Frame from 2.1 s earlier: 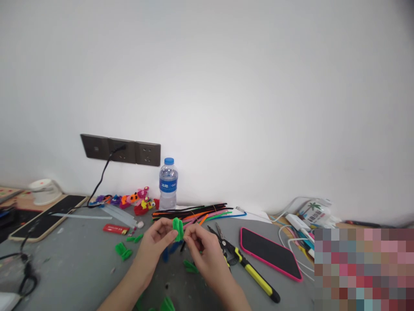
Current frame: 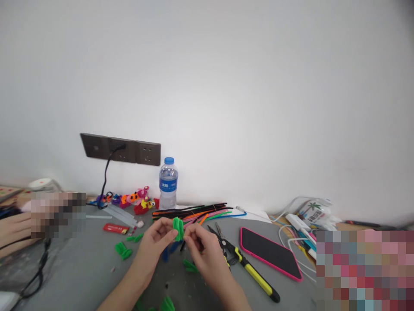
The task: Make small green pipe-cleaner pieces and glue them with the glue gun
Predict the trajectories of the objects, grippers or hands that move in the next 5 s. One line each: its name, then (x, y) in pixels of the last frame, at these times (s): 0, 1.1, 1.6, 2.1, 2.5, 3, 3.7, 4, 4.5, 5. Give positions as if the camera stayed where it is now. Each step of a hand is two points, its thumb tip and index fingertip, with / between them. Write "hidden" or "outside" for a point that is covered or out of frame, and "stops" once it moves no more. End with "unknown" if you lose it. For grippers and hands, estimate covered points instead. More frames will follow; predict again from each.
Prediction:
right hand: (186, 236)/(186, 243) (186, 237)/(185, 244) (186, 237)/(185, 244) (186, 237)/(185, 244) (186, 237)/(185, 244) (186, 238)/(185, 245) (187, 236)/(185, 243) (190, 232)/(183, 235) (190, 233)/(182, 233) (190, 233)/(183, 237)

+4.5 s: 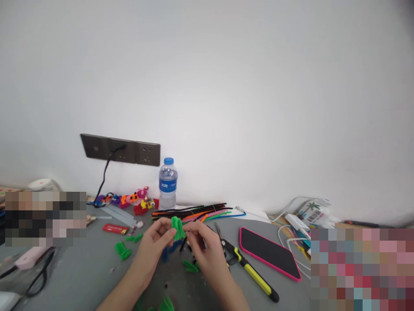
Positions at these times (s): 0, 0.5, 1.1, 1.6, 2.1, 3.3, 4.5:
right hand: (190, 233)/(182, 233) (189, 233)/(182, 237) (190, 233)/(182, 239) (197, 231)/(192, 232) (227, 213)/(225, 218) (186, 237)/(184, 233) (181, 242)/(184, 236)

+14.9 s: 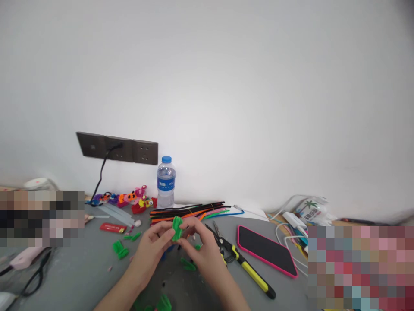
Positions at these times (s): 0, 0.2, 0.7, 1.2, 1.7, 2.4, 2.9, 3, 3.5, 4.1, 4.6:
right hand: (181, 240)/(181, 231) (181, 239)/(180, 233) (181, 239)/(177, 237) (181, 239)/(175, 239) (183, 238)/(178, 223) stops

